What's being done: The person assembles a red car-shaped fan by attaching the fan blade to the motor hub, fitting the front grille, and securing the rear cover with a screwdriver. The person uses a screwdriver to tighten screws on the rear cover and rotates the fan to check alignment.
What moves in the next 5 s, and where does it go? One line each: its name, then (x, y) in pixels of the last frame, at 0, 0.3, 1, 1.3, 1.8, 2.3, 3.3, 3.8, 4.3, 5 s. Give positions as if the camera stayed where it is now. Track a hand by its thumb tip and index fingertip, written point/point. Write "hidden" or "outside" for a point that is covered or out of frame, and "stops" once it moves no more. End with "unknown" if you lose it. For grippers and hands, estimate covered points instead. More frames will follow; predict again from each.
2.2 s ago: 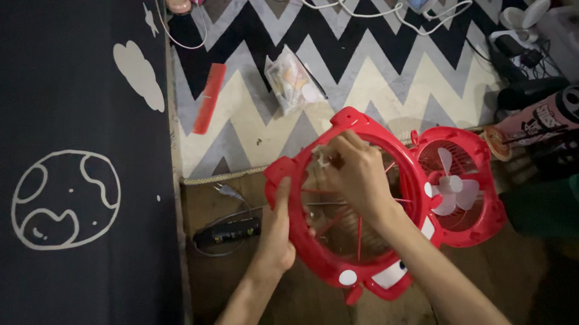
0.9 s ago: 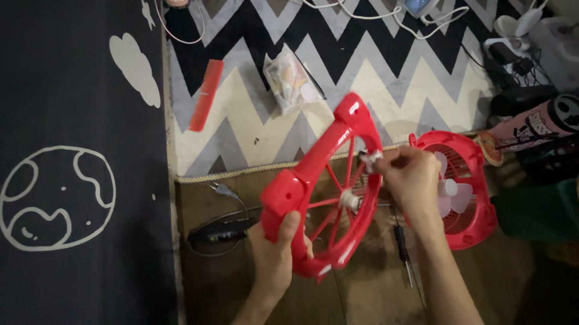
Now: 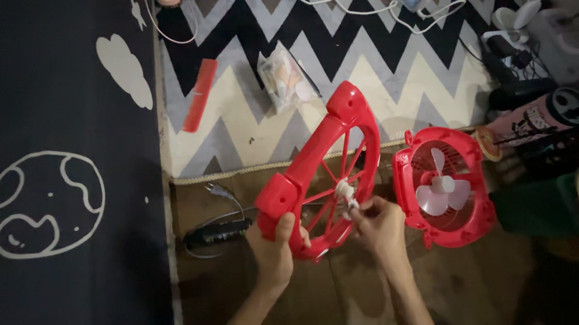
red car-shaped fan front frame: (326, 176) (323, 171) (328, 171) (330, 170) (329, 163) (341, 176) (355, 197) (349, 196) (340, 193) (346, 192)
crumpled white wipe: (352, 209) (330, 220) (321, 218) (320, 218) (317, 203) (391, 198) (306, 168) (304, 175) (293, 207) (301, 175)
left hand: (288, 214)/(294, 221) (291, 212)/(295, 214) (290, 204)/(296, 203) (289, 198)/(295, 204) (301, 210)/(302, 204) (255, 177)/(291, 171) (273, 182)/(281, 170) (275, 183)/(287, 169) (268, 180)/(290, 172) (270, 182)/(296, 186)
right hand: (353, 208)/(356, 212) (330, 224)/(335, 224) (317, 220)/(322, 227) (318, 219)/(323, 227) (323, 197)/(319, 199) (398, 209)/(395, 188) (307, 168)/(313, 162) (306, 168)/(305, 165) (296, 206)/(296, 208) (300, 182)/(299, 170)

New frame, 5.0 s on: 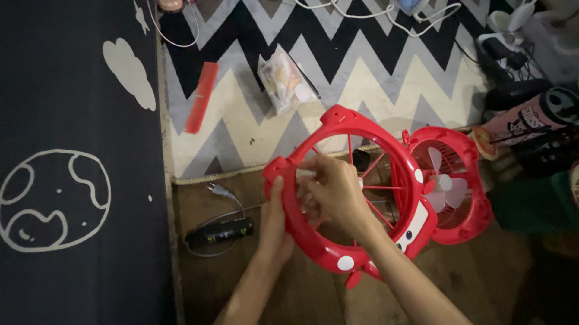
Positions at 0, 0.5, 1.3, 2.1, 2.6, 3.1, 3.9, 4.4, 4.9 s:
red car-shaped fan front frame: (349, 191) (350, 192) (340, 192) (341, 191) (327, 184) (323, 195) (326, 194) (314, 190) (323, 197)
crumpled white wipe: (305, 174) (328, 147) (310, 152) (330, 138) (347, 132) (307, 147) (313, 152) (345, 142) (351, 144)
left hand: (275, 181)/(299, 185) (284, 184)/(298, 180) (276, 190)/(296, 187) (275, 198)/(287, 193) (270, 199)/(278, 189) (265, 191)/(274, 197) (268, 198)/(274, 190) (270, 202)/(279, 190) (259, 195)/(270, 185)
right hand: (304, 180)/(303, 169) (326, 143)/(329, 139) (310, 157)/(312, 150) (327, 133)/(335, 136) (348, 127)/(353, 130) (299, 180)/(304, 145) (309, 146)/(321, 132) (344, 135)/(369, 130) (355, 153)/(355, 144)

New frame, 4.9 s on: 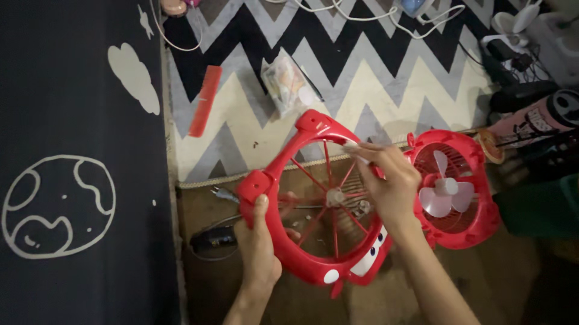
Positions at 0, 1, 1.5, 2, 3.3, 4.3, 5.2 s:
red car-shaped fan front frame: (324, 200) (334, 212) (329, 212) (323, 202) (325, 196) (321, 189) (336, 166)
crumpled white wipe: (351, 148) (354, 164) (349, 163) (360, 166) (369, 174) (348, 212) (330, 228)
left hand: (261, 199)/(272, 188) (279, 201)/(291, 194) (279, 203)/(295, 198) (288, 217)/(301, 211) (300, 217)/(308, 209) (292, 215)/(300, 210) (297, 214)/(300, 203)
right hand: (355, 156)/(355, 148) (354, 168)/(351, 158) (354, 168)/(357, 165) (365, 172)/(367, 167) (363, 176)/(366, 168) (346, 213)/(358, 217) (342, 227)/(338, 231)

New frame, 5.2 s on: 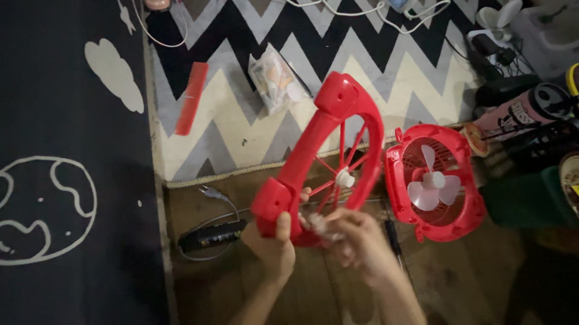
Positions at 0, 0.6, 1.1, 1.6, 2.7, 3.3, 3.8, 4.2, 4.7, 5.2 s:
red car-shaped fan front frame: (324, 162) (347, 168) (323, 176) (329, 187) (334, 200) (319, 203) (306, 185) (306, 171) (308, 173) (314, 201)
crumpled white wipe: (320, 225) (403, 232) (309, 243) (308, 244) (330, 265) (357, 247) (303, 247) (290, 228) (293, 228) (343, 243)
left hand: (285, 211)/(288, 200) (235, 200)/(274, 191) (241, 193)/(262, 182) (262, 193)/(277, 183) (266, 192)/(282, 187) (258, 193)/(271, 185) (248, 195)/(257, 185) (260, 208)/(269, 197) (260, 203)/(266, 190) (264, 194)/(275, 186)
right hand: (332, 223)/(328, 228) (410, 242)/(404, 222) (334, 270)/(305, 239) (302, 249)/(297, 241) (348, 276)/(327, 254) (366, 256)/(349, 238) (296, 245)/(308, 239) (286, 225)/(301, 225) (289, 229)/(297, 208) (365, 251)/(340, 232)

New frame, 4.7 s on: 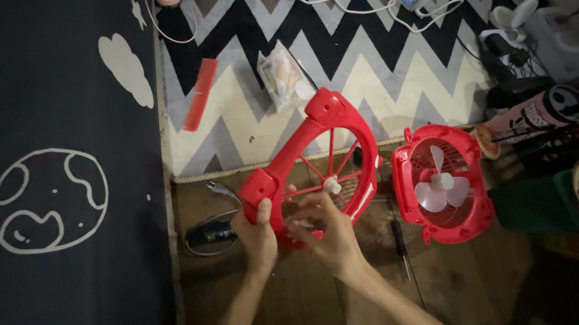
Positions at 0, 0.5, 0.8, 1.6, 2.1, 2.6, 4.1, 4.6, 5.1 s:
red car-shaped fan front frame: (317, 170) (322, 198) (326, 203) (338, 226) (334, 216) (328, 199) (319, 197) (328, 202) (330, 203)
crumpled white wipe: (299, 225) (348, 241) (360, 226) (305, 202) (317, 176) (334, 174) (351, 154) (434, 190) (392, 190)
left hand: (267, 199)/(273, 186) (272, 190)/(283, 182) (277, 185)/(288, 179) (281, 183)/(289, 184) (279, 185)/(288, 188) (292, 194)/(298, 191) (295, 201)/(301, 194) (244, 180)/(264, 175) (248, 184)/(262, 176)
right hand: (296, 226)/(304, 205) (371, 250)/(346, 230) (387, 236)/(367, 225) (307, 210)/(312, 186) (308, 176)/(328, 155) (331, 169)/(354, 162) (348, 151)/(362, 158) (440, 200)/(444, 183) (404, 198)/(408, 185)

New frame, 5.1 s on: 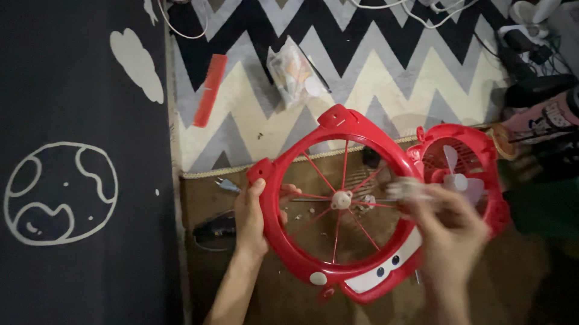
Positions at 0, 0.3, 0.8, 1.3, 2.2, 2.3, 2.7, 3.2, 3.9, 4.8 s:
red car-shaped fan front frame: (340, 202) (344, 202) (348, 202) (345, 202) (339, 194) (337, 196) (340, 215) (347, 221) (337, 186) (311, 171)
crumpled white wipe: (405, 190) (336, 152) (337, 159) (333, 159) (327, 150) (307, 164) (385, 178) (313, 201) (374, 167) hidden
left hand: (259, 181)/(272, 174) (270, 193)/(277, 181) (291, 191)/(295, 191) (287, 190)/(295, 183) (280, 185)/(286, 179) (274, 184)/(281, 179) (264, 184)/(283, 181) (273, 185)/(290, 182) (320, 229)/(312, 198) (236, 187)/(243, 176)
right hand: (417, 199)/(422, 186) (341, 162)/(342, 153) (338, 163)/(368, 142) (330, 162)/(375, 131) (325, 156)/(354, 129) (310, 172)/(328, 138) (385, 183)/(394, 151) (339, 207)/(330, 197) (370, 172)/(374, 158) (369, 232)/(371, 225)

